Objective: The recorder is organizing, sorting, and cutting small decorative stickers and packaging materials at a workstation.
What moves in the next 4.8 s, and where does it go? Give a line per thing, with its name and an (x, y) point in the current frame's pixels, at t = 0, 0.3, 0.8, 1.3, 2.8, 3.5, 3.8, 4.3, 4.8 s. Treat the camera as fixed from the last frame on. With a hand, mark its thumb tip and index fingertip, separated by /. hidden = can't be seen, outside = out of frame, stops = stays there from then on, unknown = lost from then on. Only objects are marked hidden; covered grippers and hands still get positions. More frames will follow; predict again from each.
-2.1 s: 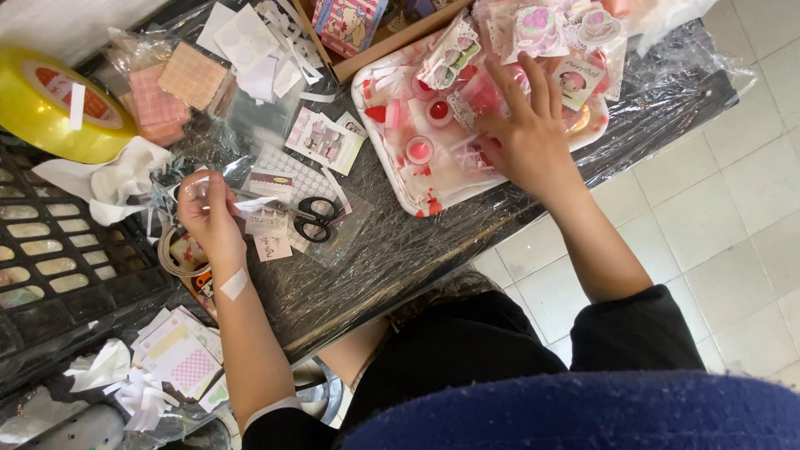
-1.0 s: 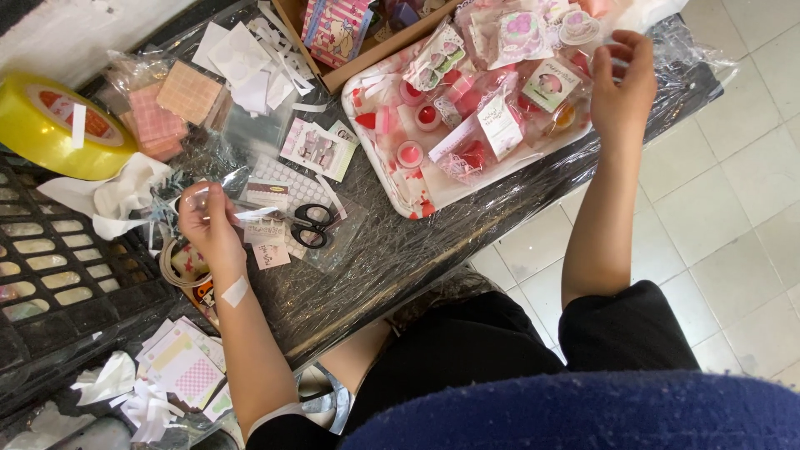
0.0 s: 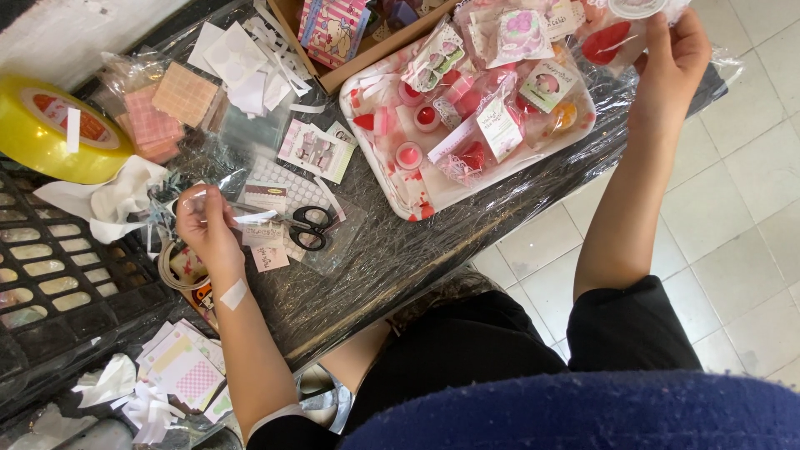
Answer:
round white and purple sticker: (635, 5) (605, 22) (602, 20) (604, 18) (317, 167) (325, 155) (322, 161) (319, 163) (315, 208)
clear lace-trimmed bag with red item: (610, 41) (596, 58) (594, 55) (593, 55) (331, 211) (325, 217) (323, 222) (315, 225) (316, 235)
white sheet with black round sticker: (252, 217) (253, 218) (253, 218) (253, 218) (212, 208) stops
left hand: (213, 188)/(215, 191) (213, 189)/(215, 191) (213, 189)/(215, 191) (213, 189)/(216, 192) (319, 202)/(315, 192) (319, 200)/(312, 189) (322, 198)/(304, 187) (314, 201)/(301, 188) (214, 252)/(207, 240)
right hand: (660, 16)/(648, 7) (627, 45)/(644, 12) (623, 33)/(627, 20) (618, 32)/(626, 27) (347, 167)/(344, 160) (350, 150)/(350, 144) (347, 157)/(348, 153) (343, 157)/(343, 150) (342, 193)/(334, 182)

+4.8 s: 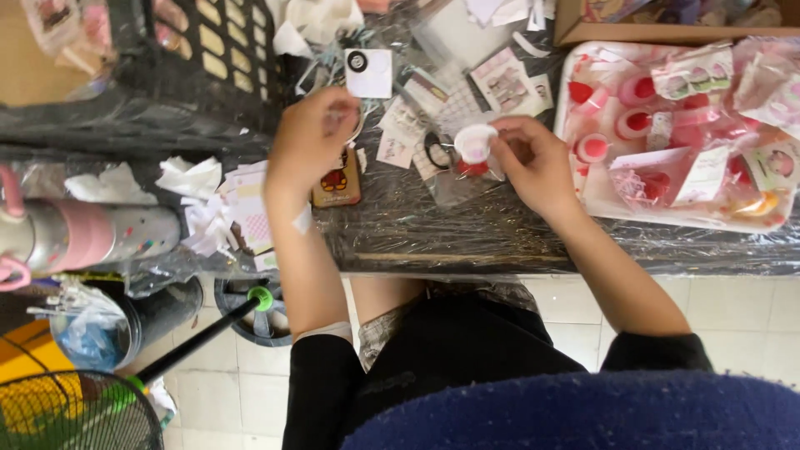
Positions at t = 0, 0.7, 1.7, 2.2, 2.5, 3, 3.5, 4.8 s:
round white and purple sticker: (475, 141) (397, 195) hidden hidden (392, 200) stops
clear lace-trimmed bag with red item: (472, 167) (526, 135) stops
white grid sheet in clear sleeve: (455, 108) (455, 108) (455, 108) (419, 155) (422, 151) (423, 140) (422, 161) (442, 174)
black-handled scissors: (435, 144) (435, 144) (428, 133) (421, 152) (429, 126) (383, 102) stops
cupcake picture sticker: (425, 91) (425, 91) (425, 91) (425, 91) (410, 118) (402, 107) (413, 93) (410, 96)
left hand: (355, 116)/(354, 100) (301, 224)/(248, 187) (431, 188)/(423, 147) (422, 186)/(409, 179) (401, 155)/(390, 133) (397, 135)/(386, 127) (393, 121)/(389, 102) (401, 143)/(410, 113)
right hand: (495, 144)/(497, 129) (394, 192)/(385, 177) (447, 163)/(446, 151) (453, 166)/(456, 137) (458, 140)/(463, 117) (436, 176)/(433, 163) (452, 207)/(445, 195) (440, 100)/(435, 110)

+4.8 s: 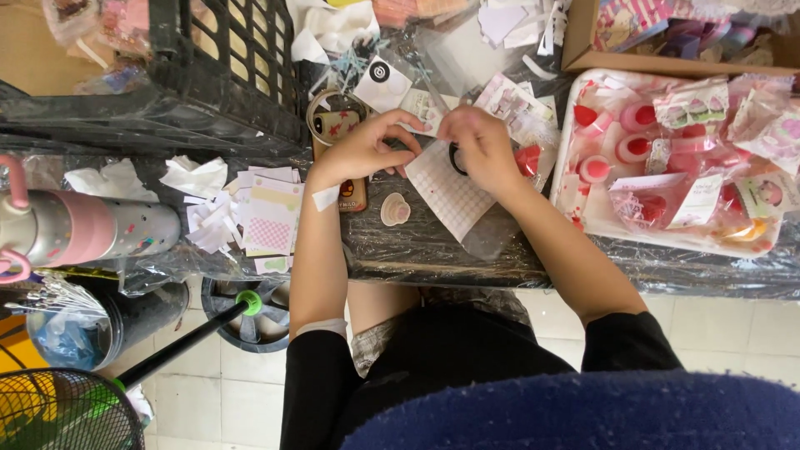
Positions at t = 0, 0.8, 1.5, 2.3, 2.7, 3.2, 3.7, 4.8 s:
white grid sheet in clear sleeve: (450, 191) (442, 206) (440, 207) (424, 204) (409, 203) (397, 175) (391, 175) (360, 154)
pink tweezers: hidden (432, 158) (431, 163) (421, 173) (420, 177) (451, 151) (371, 89) (375, 103)
left hand: (412, 158)/(422, 129) (416, 177)/(416, 140) (410, 180)/(410, 146) (392, 180)/(396, 142) (394, 171)/(402, 141) (376, 148)/(370, 130) (369, 148)/(369, 131) (342, 117)/(336, 97)
right hand: (454, 120)/(447, 129) (431, 165)/(438, 157) (429, 166)/(434, 159) (419, 174)/(424, 165) (414, 179)/(420, 171) (441, 138)/(439, 152) (354, 94)/(354, 95) (355, 106)/(352, 93)

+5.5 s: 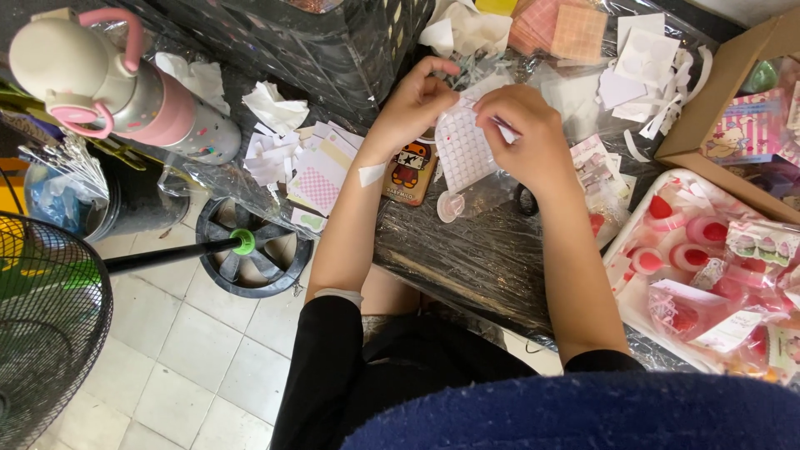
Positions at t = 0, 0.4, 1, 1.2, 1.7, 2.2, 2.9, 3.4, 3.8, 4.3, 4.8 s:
round white and purple sticker: (450, 206) (450, 206) (450, 206) (450, 206) (450, 206) (472, 194) (504, 83) (516, 120) (521, 125) stops
white grid sheet in clear sleeve: (470, 140) (471, 135) (474, 142) (485, 140) (514, 100) stops
pink tweezers: (500, 122) (501, 133) (526, 118) (542, 103) (575, 155) (532, 190) (536, 177) (543, 171) (535, 171) (526, 167) (527, 167)
left hand: (456, 98)/(458, 73) (453, 93)/(460, 80) (453, 98)/(461, 88) (455, 89)/(466, 88) (460, 194)/(447, 159) (459, 200)/(464, 176) (499, 95)/(501, 63) (501, 123)/(519, 103) stops
right hand: (483, 120)/(483, 119) (480, 125)/(483, 131) (504, 110)/(501, 118) (519, 97)/(521, 107) (565, 135)/(559, 147) (515, 173)/(518, 182) (526, 166)/(532, 189) (532, 166)/(534, 186) (523, 172)/(527, 183) (511, 180)/(518, 187) (510, 182)/(518, 189)

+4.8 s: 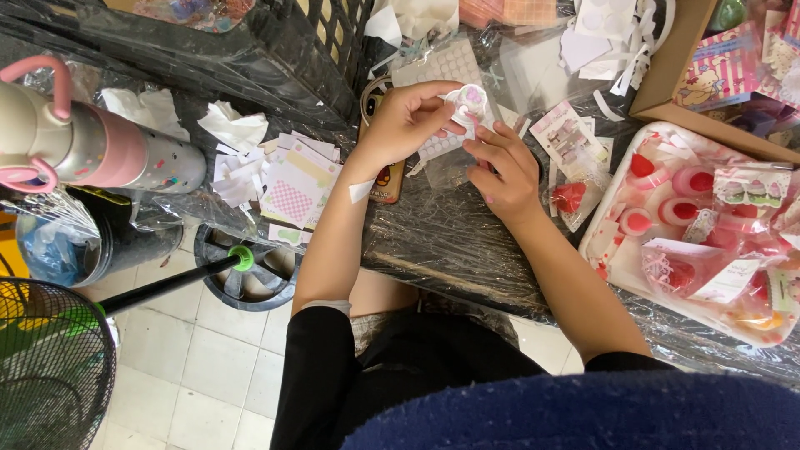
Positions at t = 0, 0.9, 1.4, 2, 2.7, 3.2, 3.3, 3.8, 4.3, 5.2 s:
round white and purple sticker: (469, 105) (474, 114) (473, 143) (467, 142) (460, 127) (461, 129) (461, 129) (460, 126) (449, 109) (440, 82)
pink tweezers: (482, 148) (492, 158) (489, 157) (480, 152) (476, 145) (477, 148) (478, 145) (480, 144) (430, 189) (432, 204)
left hand: (453, 109)/(466, 88) (463, 116)/(467, 106) (459, 155)/(464, 143) (453, 154)/(451, 146) (451, 144)/(453, 130) (452, 150)/(455, 136) (452, 149)/(456, 134) (446, 139)/(449, 126) (438, 119)/(436, 111) (430, 94)/(424, 78)
right hand: (468, 166)/(477, 171) (494, 149)/(493, 145) (471, 147)/(478, 140) (465, 147)/(473, 140) (462, 142)/(471, 134) (463, 143)/(470, 138) (464, 143)/(471, 137) (472, 142)/(481, 138) (437, 185)/(443, 181) (418, 208)/(429, 199)

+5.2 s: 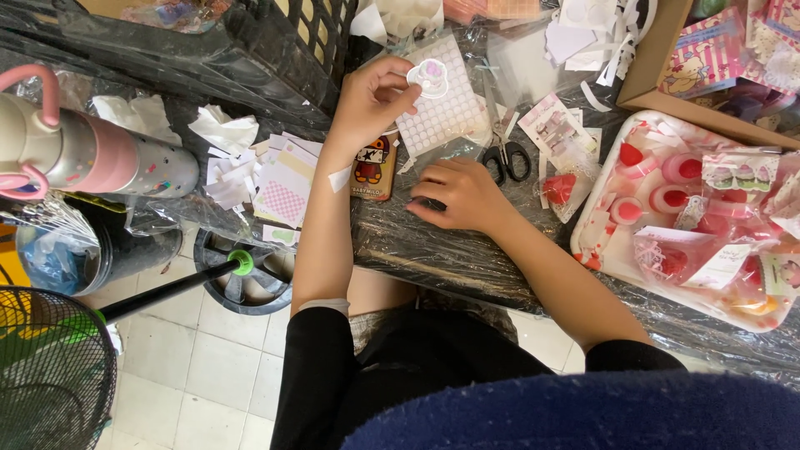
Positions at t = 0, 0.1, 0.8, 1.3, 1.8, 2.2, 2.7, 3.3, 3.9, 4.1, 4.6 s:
round white and purple sticker: (429, 79) (429, 79) (444, 150) (440, 143) (425, 173) (384, 187) (378, 181) (390, 172) (481, 135) (517, 130) (632, 100)
left hand: (418, 90)/(412, 75) (418, 93)/(414, 75) (434, 152)/(447, 127) (347, 163)/(347, 143) (311, 229)/(263, 196) (314, 220)/(269, 181) (377, 201)/(366, 164) (394, 192)/(379, 155) (478, 160)/(481, 114) (507, 152)/(518, 109) (543, 153)/(540, 124)
right hand: (411, 205)/(421, 196) (411, 199)/(426, 193) (460, 141)/(463, 131) (452, 149)/(456, 142) (441, 167)/(437, 160) (395, 185)/(392, 177) (394, 174)/(388, 165) (526, 135)/(536, 112) (557, 129)/(569, 115) (546, 133)/(542, 127) (641, 116)/(647, 120)

